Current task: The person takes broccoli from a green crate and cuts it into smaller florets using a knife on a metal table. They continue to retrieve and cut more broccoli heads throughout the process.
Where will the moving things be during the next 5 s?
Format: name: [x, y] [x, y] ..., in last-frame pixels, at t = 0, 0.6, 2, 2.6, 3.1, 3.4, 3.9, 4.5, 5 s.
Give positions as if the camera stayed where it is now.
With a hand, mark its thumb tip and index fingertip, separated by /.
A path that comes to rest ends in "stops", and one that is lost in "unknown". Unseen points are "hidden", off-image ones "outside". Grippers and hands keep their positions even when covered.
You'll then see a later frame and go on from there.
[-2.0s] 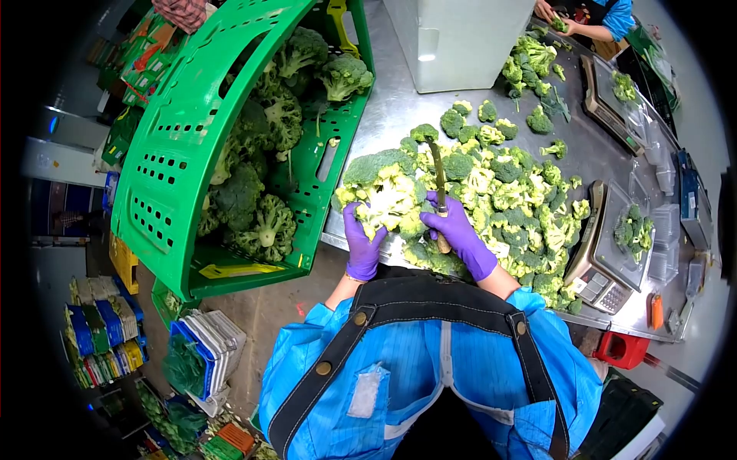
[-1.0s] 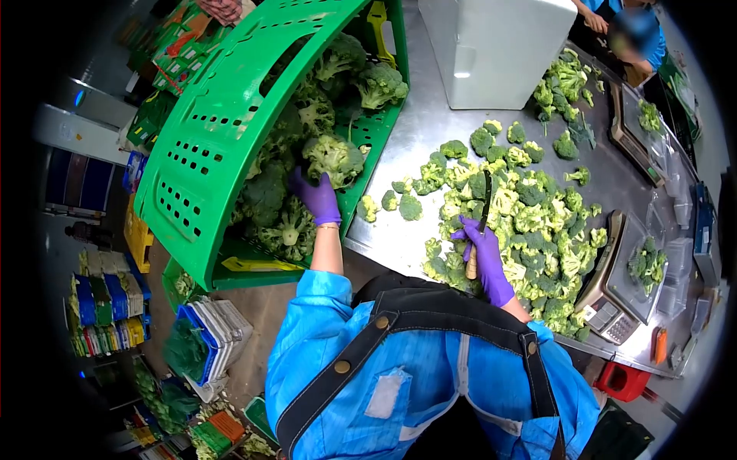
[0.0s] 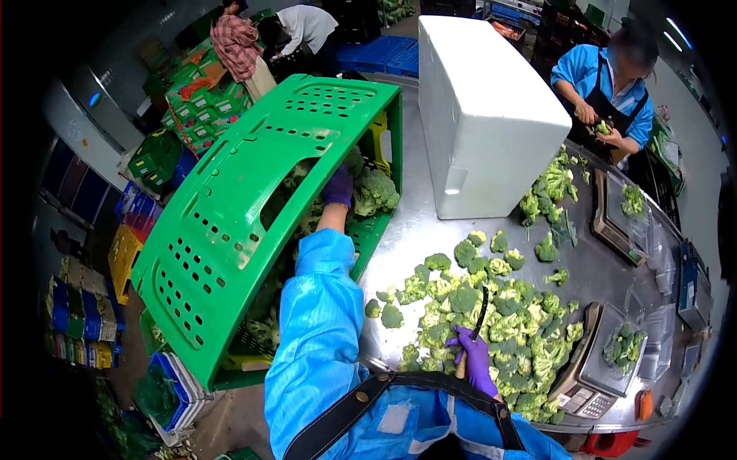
knife with wooden handle: [476, 330] [475, 331] [461, 336] [442, 355] [433, 357] [437, 351] [441, 354] [432, 353] [434, 352]
large broccoli head with long stalk: [349, 164] [345, 177] [427, 330] [424, 330] [421, 331] [421, 329] [413, 328] [418, 334] [420, 333]
left hand: [340, 161]/[334, 141] [330, 169]/[328, 158] [404, 351]/[427, 344] [415, 352]/[423, 348] [415, 358]/[418, 350] [410, 349]/[418, 345] [404, 352]/[404, 350] [407, 358]/[408, 357] [411, 364]/[410, 362]
right hand: [463, 334]/[457, 328] [464, 335]/[458, 328] [460, 335]/[443, 335] [436, 364]/[445, 358] [423, 359]/[447, 364] [434, 349]/[441, 361] [436, 358]/[451, 362] stops

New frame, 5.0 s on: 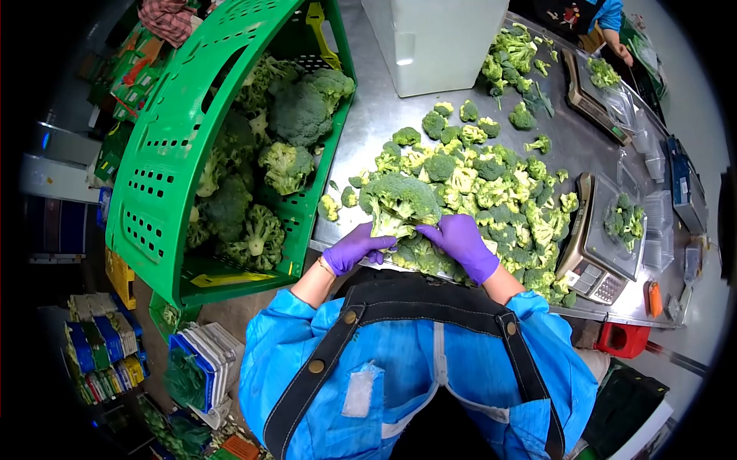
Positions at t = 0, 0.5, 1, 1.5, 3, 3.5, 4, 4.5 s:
knife with wooden handle: [419, 224] [440, 205] [422, 217] [410, 226] [427, 222] [419, 224] [412, 225] hidden
large broccoli head with long stalk: [398, 204] [386, 188] [381, 191] [392, 201] stops
left hand: [395, 239]/[395, 240] [389, 226]/[375, 212] [380, 222]/[379, 215] [386, 234]/[372, 204] [395, 224]/[381, 206] [393, 226]/[374, 203] [392, 235]/[374, 215] [399, 235]/[386, 217]
right hand: [417, 231]/[446, 238] [438, 211]/[435, 234] [418, 225]/[432, 229] [408, 236]/[419, 230] [423, 231]/[432, 231] [415, 233]/[432, 234] [405, 232]/[427, 238] [404, 217]/[412, 229]

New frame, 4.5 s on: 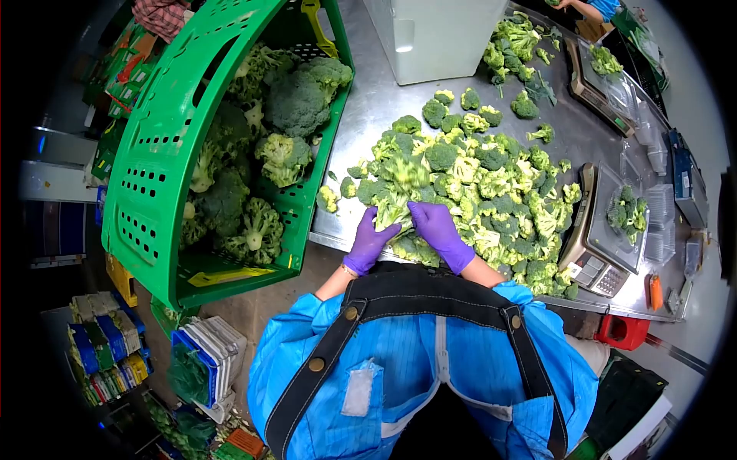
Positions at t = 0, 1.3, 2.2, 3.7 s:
knife with wooden handle: hidden hidden [439, 199] [420, 218]
left hand: [400, 226]/[387, 208] [386, 220]/[398, 214] [378, 218]/[395, 211] [385, 222]/[376, 197]
right hand: [406, 208]/[414, 220] [422, 206]/[423, 220] [440, 198]/[430, 223] [421, 226]/[434, 227]

